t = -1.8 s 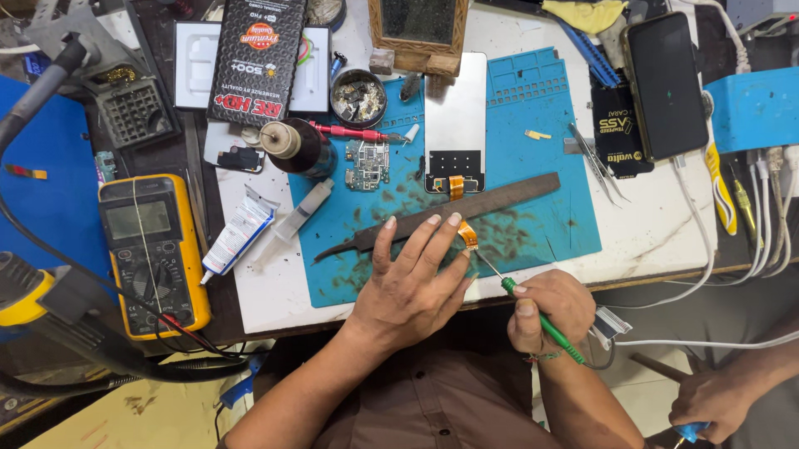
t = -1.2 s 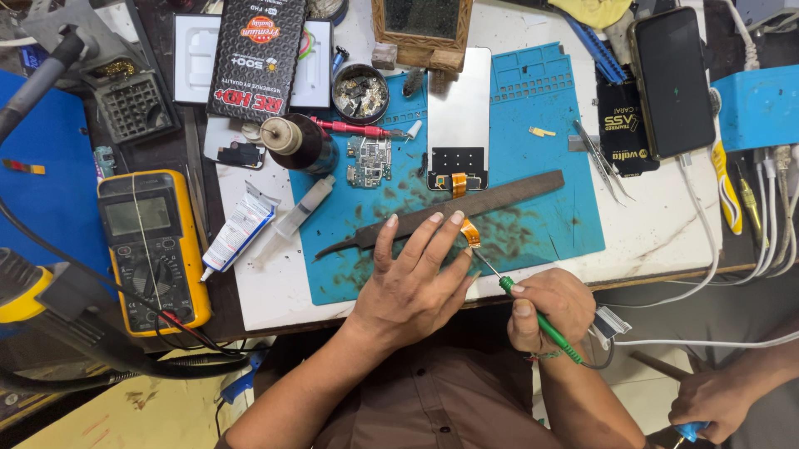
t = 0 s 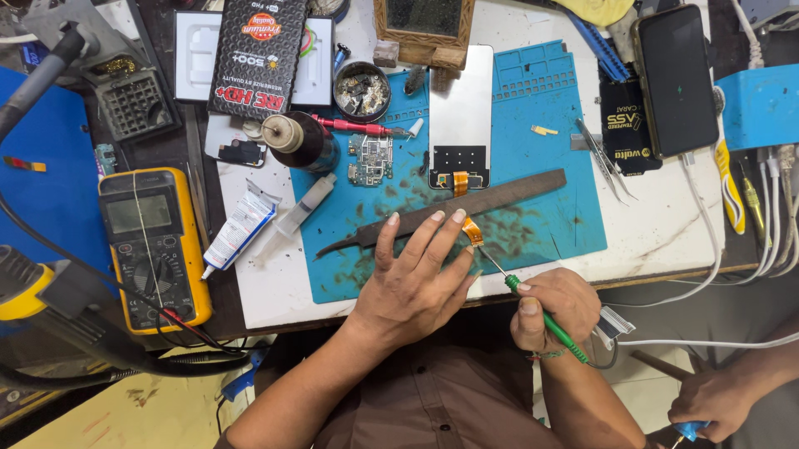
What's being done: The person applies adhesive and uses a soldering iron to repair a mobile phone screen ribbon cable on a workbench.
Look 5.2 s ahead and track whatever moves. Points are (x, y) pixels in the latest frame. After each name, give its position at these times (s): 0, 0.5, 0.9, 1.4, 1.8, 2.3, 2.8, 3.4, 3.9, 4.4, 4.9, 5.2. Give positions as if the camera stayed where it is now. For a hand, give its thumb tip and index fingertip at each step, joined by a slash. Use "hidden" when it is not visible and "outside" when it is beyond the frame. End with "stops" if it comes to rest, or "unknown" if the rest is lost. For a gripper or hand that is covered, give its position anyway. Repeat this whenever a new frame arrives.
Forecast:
green soldering iron: (539, 312) (541, 313) (538, 314) (541, 315) (536, 312) (536, 313) (550, 293) (562, 277) (559, 274) stops
left hand: (472, 280)/(466, 251) (470, 278)/(466, 251) (471, 278)/(465, 251) (471, 278)/(466, 252) (471, 279)/(466, 252) (470, 280)/(465, 252) (471, 278)/(465, 253) (467, 288)/(458, 259) (489, 303)/(470, 255) unknown
right hand: (529, 292)/(526, 287) (530, 292)/(530, 286) (528, 294)/(526, 289) (532, 295)/(529, 290) (524, 292)/(525, 287) (527, 293)/(525, 288) (546, 288)/(547, 264) (538, 264)/(543, 250) (534, 257)/(542, 251) (526, 260)/(536, 257) stops

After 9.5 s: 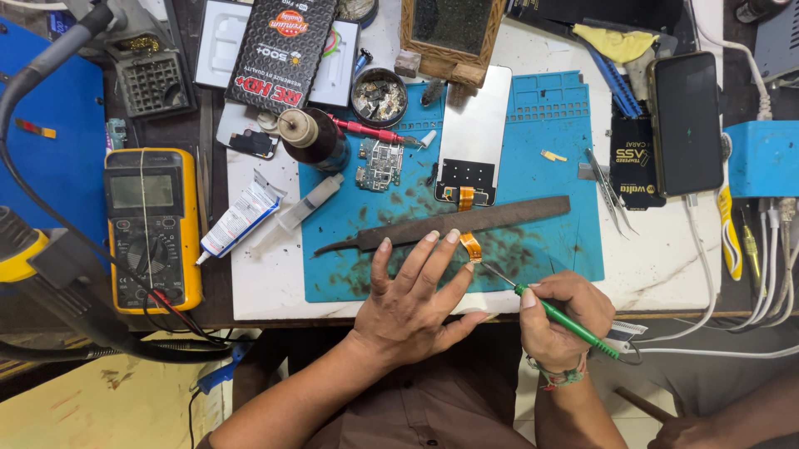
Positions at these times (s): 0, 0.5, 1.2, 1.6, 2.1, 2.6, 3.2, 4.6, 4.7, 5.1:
green soldering iron: (551, 312) (550, 312) (551, 301) (533, 330) (526, 332) stops
right hand: (528, 288)/(540, 288) (528, 288)/(538, 288) (533, 281)/(544, 271) (512, 306)/(528, 305) (504, 306)/(519, 306) stops

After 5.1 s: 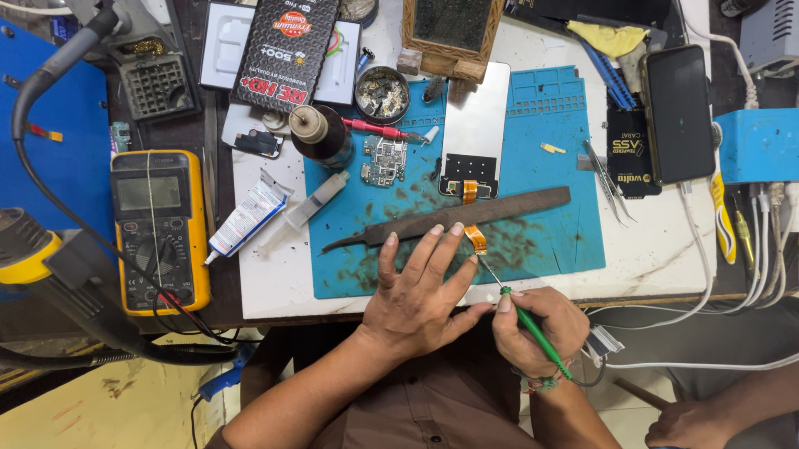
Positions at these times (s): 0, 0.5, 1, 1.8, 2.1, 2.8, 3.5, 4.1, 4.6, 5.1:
green soldering iron: (527, 321) (529, 320) (530, 318) (561, 290) (554, 292) (548, 296) stops
right hand: (506, 295)/(519, 296) (510, 294)/(521, 296) (510, 292)/(522, 293) (546, 273)/(552, 263) (529, 275)/(540, 268) (520, 276)/(531, 277) (522, 276)/(533, 276) stops

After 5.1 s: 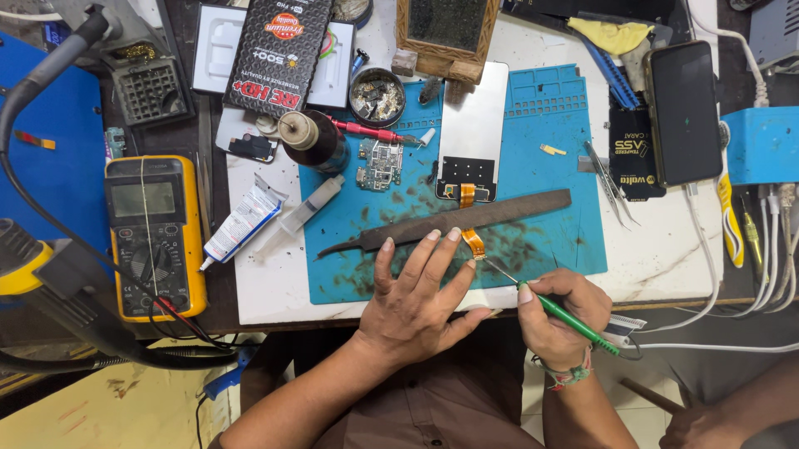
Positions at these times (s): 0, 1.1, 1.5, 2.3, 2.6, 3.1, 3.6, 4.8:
green soldering iron: (552, 308) (547, 309) (545, 310) (541, 313) (538, 317) (544, 322) (696, 314) outside
left hand: (486, 311)/(466, 266) (487, 310)/(465, 267) (487, 310)/(465, 267) (487, 310)/(466, 265) (486, 308)/(465, 265) (486, 310)/(465, 266) (480, 322)/(471, 264) (470, 329)/(447, 317)
right hand: (524, 285)/(538, 285) (518, 286)/(532, 287) (518, 286)/(531, 287) (519, 288)/(531, 288) (513, 291)/(525, 293) (522, 289)/(533, 291) (676, 258)/(682, 258) outside

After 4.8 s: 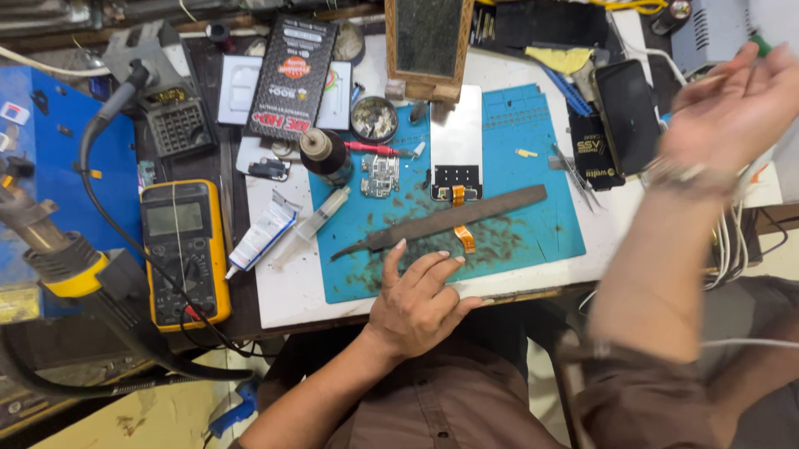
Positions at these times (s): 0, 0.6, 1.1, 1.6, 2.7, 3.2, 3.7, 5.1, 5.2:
curved metal tweezers: (576, 178) (576, 178) (595, 172) (547, 231) hidden (637, 383) (570, 336) (595, 262) (590, 260)
round metal flux tin: (373, 120) (373, 120) (373, 120) (373, 120) (373, 120) (373, 120) hidden (520, 231) (518, 230)
left hand: (474, 303)/(453, 295) (433, 350)/(424, 327) (369, 300)/(361, 286) (429, 254)/(422, 232) (323, 322)/(306, 241) (425, 166)/(422, 119) (388, 121)/(362, 79) (536, 268)/(510, 194) (527, 262)/(501, 199)
right hand: outside/(772, 37) (551, 182)/(585, 154) (594, 188)/(601, 183) (526, 231)/(533, 214) (643, 172)/(674, 157) (625, 393)/(600, 332) (547, 326)/(552, 308) (574, 254)/(589, 244) (570, 251)/(581, 245)

